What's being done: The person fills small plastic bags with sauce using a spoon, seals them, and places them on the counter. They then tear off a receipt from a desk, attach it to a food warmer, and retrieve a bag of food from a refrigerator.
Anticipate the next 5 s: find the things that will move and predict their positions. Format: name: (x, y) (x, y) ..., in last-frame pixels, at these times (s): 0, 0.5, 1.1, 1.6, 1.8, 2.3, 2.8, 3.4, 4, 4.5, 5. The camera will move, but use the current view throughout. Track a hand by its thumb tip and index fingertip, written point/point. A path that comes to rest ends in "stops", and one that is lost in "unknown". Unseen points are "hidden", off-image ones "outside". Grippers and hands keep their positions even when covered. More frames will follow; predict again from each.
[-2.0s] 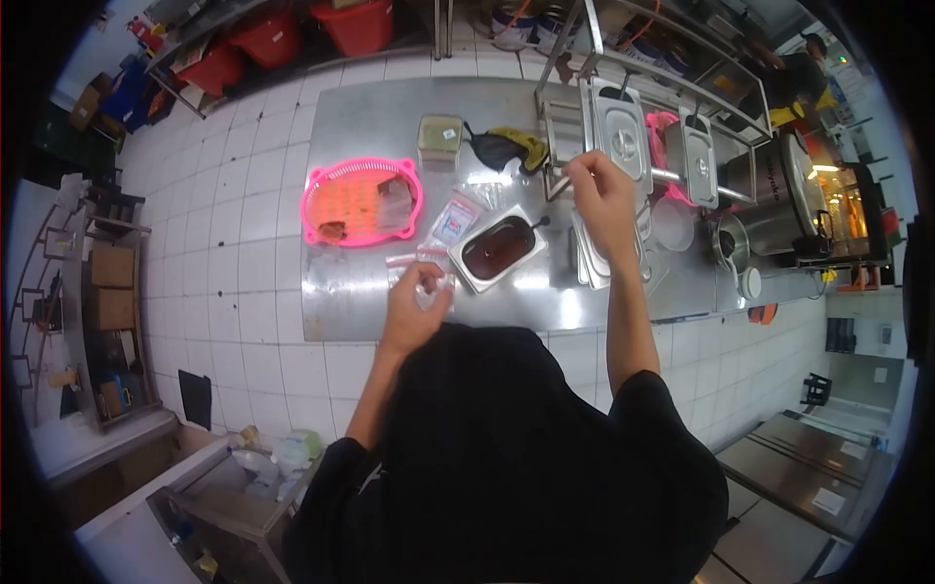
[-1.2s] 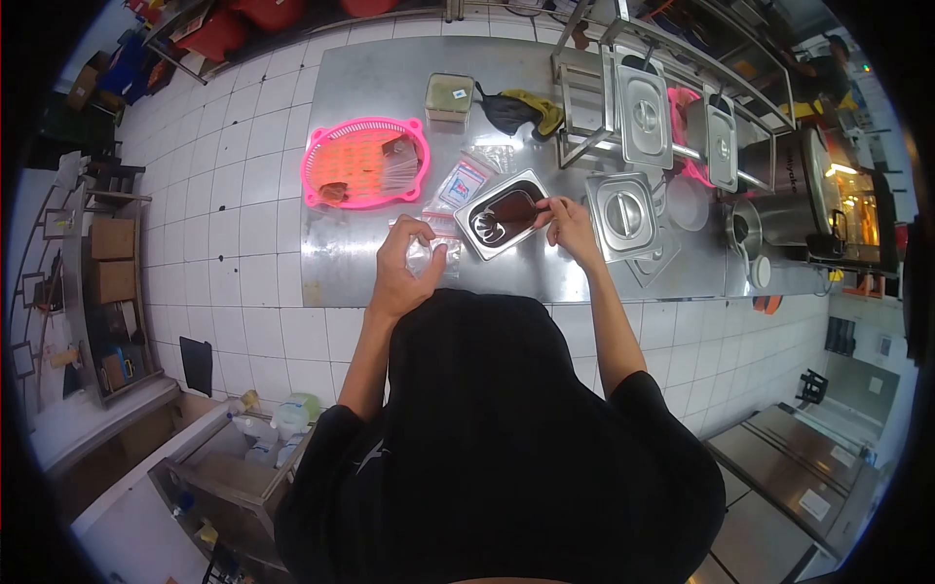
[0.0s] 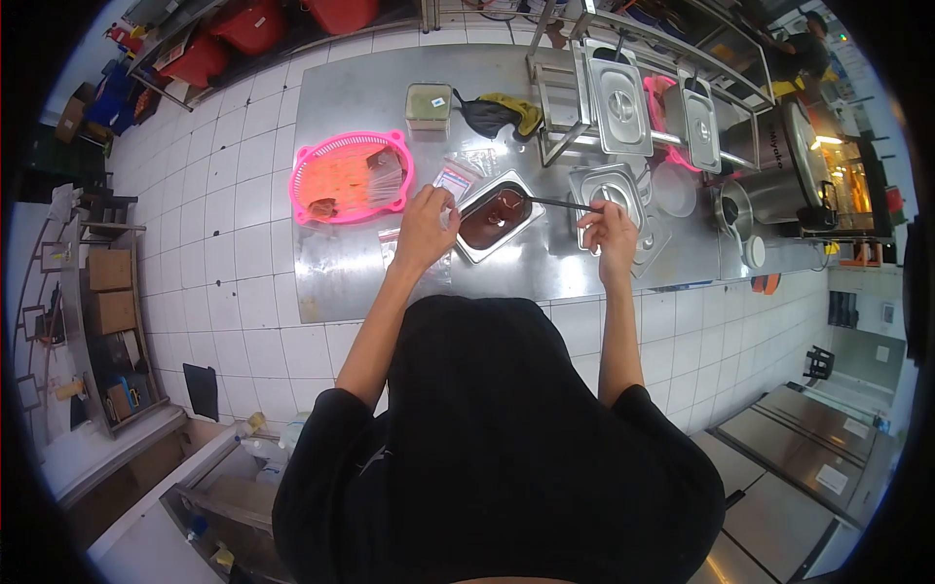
black long-handled ladle: (546, 201) (531, 202) (514, 206) (531, 198) (532, 204) (512, 217) (520, 212) (522, 209) (515, 208) (518, 213) (529, 205)
small clear zip bag: (446, 218) (435, 249) (453, 259) (451, 261) (453, 262) stops
left hand: (454, 213)/(449, 204) (441, 247)/(434, 241) (461, 262)/(455, 254) stops
right hand: (612, 203)/(592, 205) (545, 193)/(539, 201) (529, 191)/(520, 204) (551, 189)/(544, 197) (548, 189)/(545, 198) (532, 200)/(521, 210) (533, 200)/(533, 205) (546, 196)/(533, 205) (527, 189)/(523, 202) (541, 201)/(528, 206) (551, 205)/(545, 203)

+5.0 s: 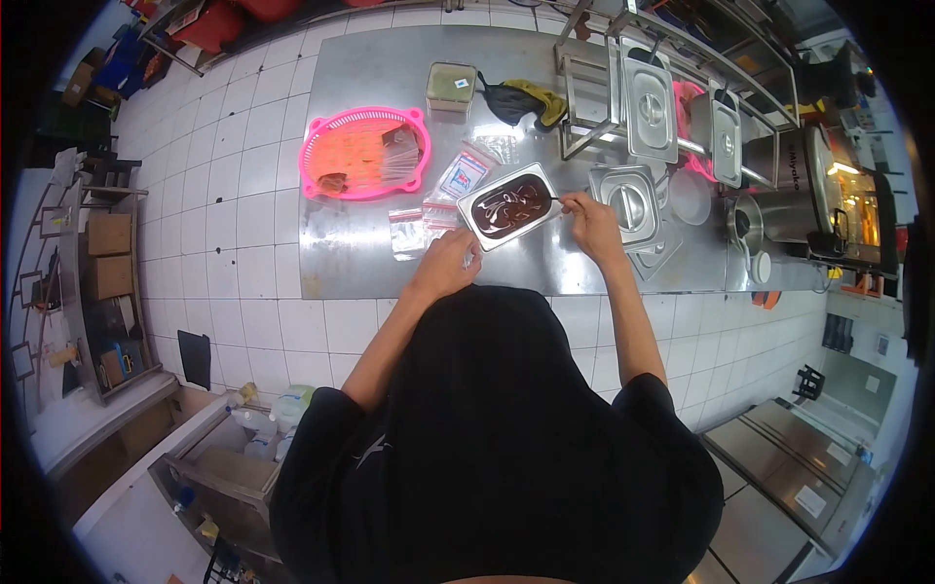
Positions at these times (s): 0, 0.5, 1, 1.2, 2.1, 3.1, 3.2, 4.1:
black long-handled ladle: (549, 199) (530, 207) (536, 205) (537, 211) (541, 213) (554, 212) (546, 216) (570, 208)
small clear zip bag: (469, 257) (469, 257) (469, 257) (468, 256) (444, 245) (432, 243) (432, 244) (479, 213)
left hand: (475, 257)/(471, 250) (476, 258)/(473, 251) (476, 256)/(473, 249) (473, 259)/(468, 251) (457, 244)/(448, 230) (449, 239)/(438, 232) (449, 239)/(441, 231) (479, 212)/(479, 202)
right hand: (572, 202)/(566, 199) (542, 217)/(538, 215) (556, 189)/(546, 199) (553, 194)/(545, 205) (568, 192)/(555, 202) (590, 209)/(575, 211) (582, 212)/(566, 215) (633, 214)/(619, 217)

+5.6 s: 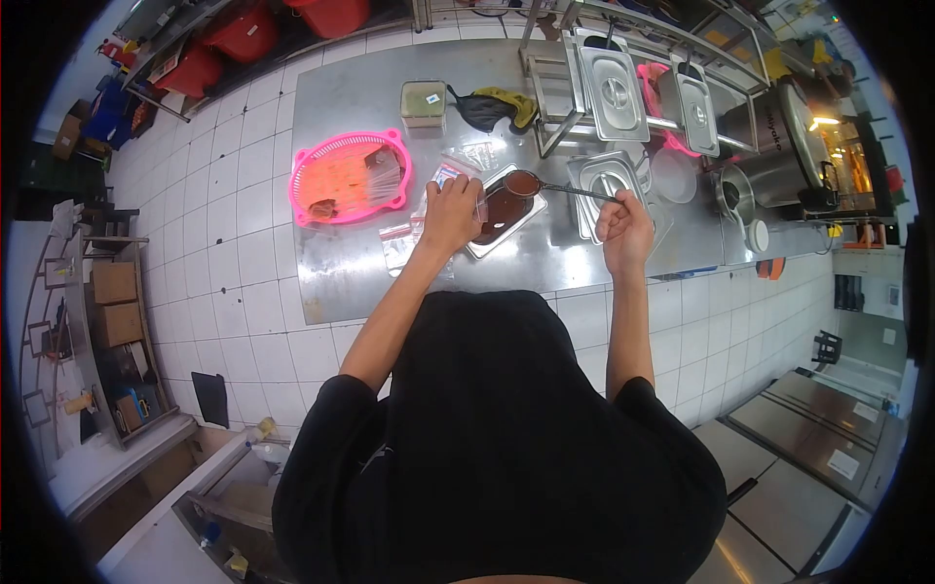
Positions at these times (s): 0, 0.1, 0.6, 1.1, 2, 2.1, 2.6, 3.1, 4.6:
black long-handled ladle: (562, 188) (563, 188) (560, 188) (557, 188) (566, 187) (566, 188) (557, 202) (547, 187) (513, 176)
small clear zip bag: (481, 210) (481, 210) (495, 206) (498, 206) (500, 192) (500, 192) (485, 180) (483, 170) (455, 233)
left hand: (478, 209)/(477, 194) (478, 209)/(478, 195) (485, 206)/(494, 191) (501, 207)/(495, 187) (532, 198)/(524, 175) (534, 196)/(526, 172) (528, 180)/(518, 162) (527, 177)/(512, 154) (441, 270)/(473, 178)
right hand: (632, 193)/(617, 196) (633, 193)/(618, 196) (631, 193)/(617, 196) (630, 192)/(614, 195) (676, 213)/(652, 214) (683, 219)/(656, 219) (688, 289)/(648, 272) (684, 296)/(648, 268) (556, 215)/(579, 192)

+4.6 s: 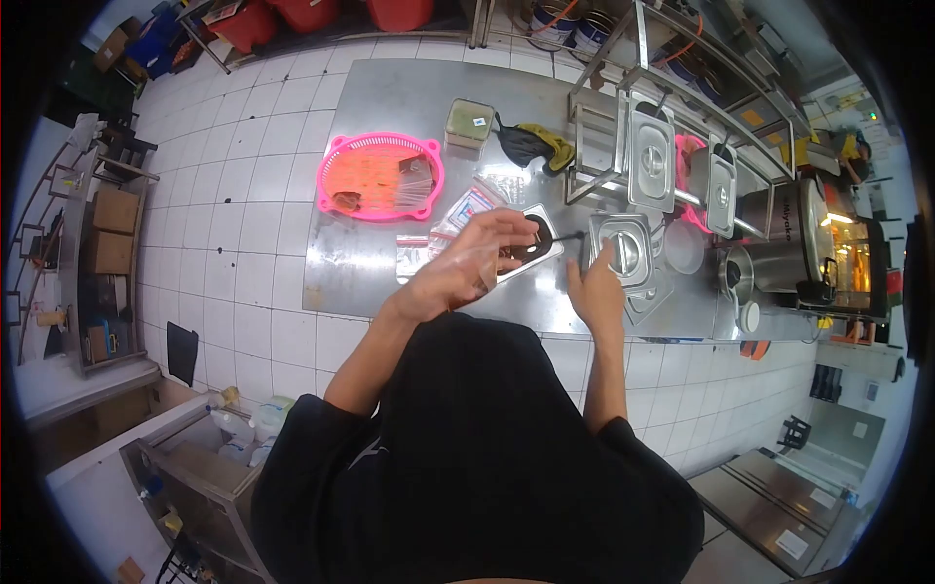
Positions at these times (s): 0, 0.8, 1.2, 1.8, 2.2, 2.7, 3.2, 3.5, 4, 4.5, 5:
small clear zip bag: (491, 263) (508, 286) (504, 297) (495, 289) (491, 283) (375, 218) (342, 199) stops
left hand: (474, 295)/(520, 216) (489, 283)/(491, 276) (495, 301)/(498, 296) (489, 295)/(490, 291) (477, 282)/(476, 277) (363, 204)/(364, 201) (327, 192)/(330, 190) (327, 191)/(328, 190) (379, 243)/(384, 234) (452, 283)/(453, 272) (448, 288)/(447, 269)
right hand: (574, 264)/(599, 246) (526, 287)/(533, 280) (509, 300)/(514, 297) (500, 300)/(500, 294) (507, 291)/(509, 285) (573, 265)/(569, 260) (556, 285)/(538, 287) (532, 287)/(519, 288) (510, 299)/(504, 298) (508, 298)/(503, 295) (511, 309)/(505, 307)

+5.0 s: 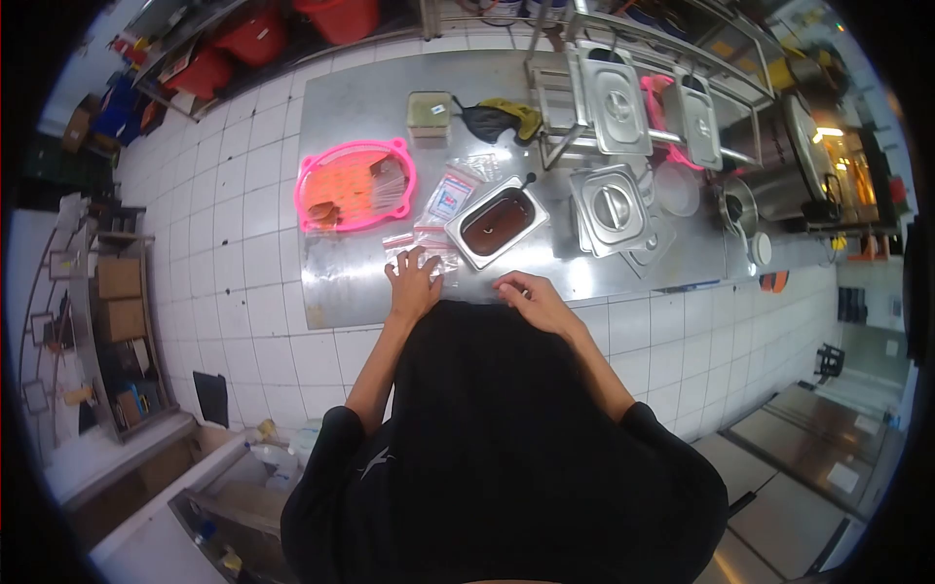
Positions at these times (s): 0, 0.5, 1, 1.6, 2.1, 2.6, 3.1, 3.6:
left hand: (441, 279)/(436, 260) (488, 317)/(472, 319) (631, 367)/(605, 360) (625, 337)/(616, 330) (751, 324)/(747, 320) (718, 344)/(715, 339) (815, 328)/(809, 328) (905, 336)/(902, 348)
right hand: (502, 287)/(498, 286) (540, 309)/(536, 309) (611, 390)/(601, 402) (657, 426)/(649, 424) (718, 428)/(710, 427) (747, 412)/(741, 411) (795, 386)/(789, 386) (805, 376)/(801, 375)

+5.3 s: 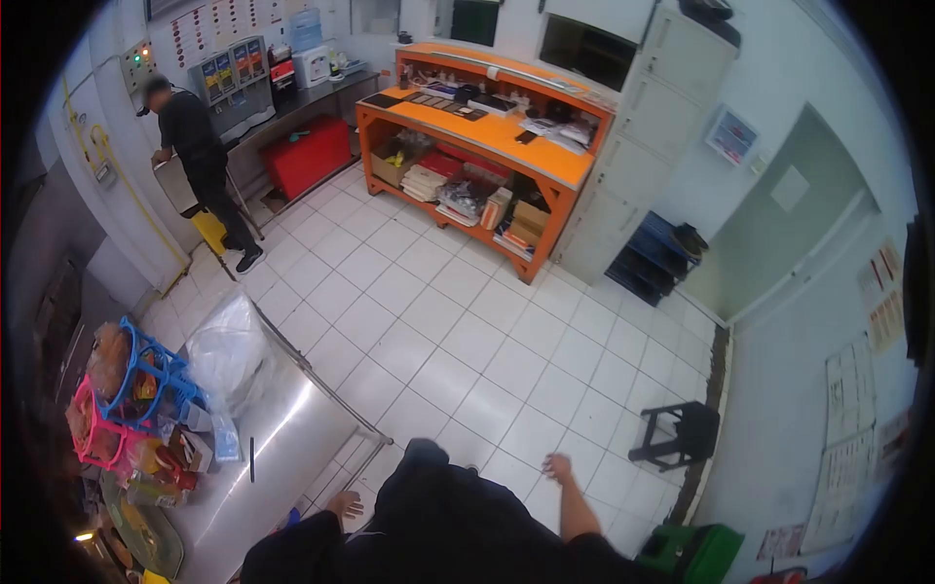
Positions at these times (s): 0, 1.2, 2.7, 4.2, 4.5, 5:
left hand: (358, 494)/(361, 496) (405, 216)/(405, 219) (463, 99)/(468, 93) stops
right hand: (546, 457)/(543, 456) (481, 134)/(483, 134) (491, 102)/(495, 102) (461, 85)/(465, 85) (460, 88)/(464, 88) (458, 75)/(458, 74)

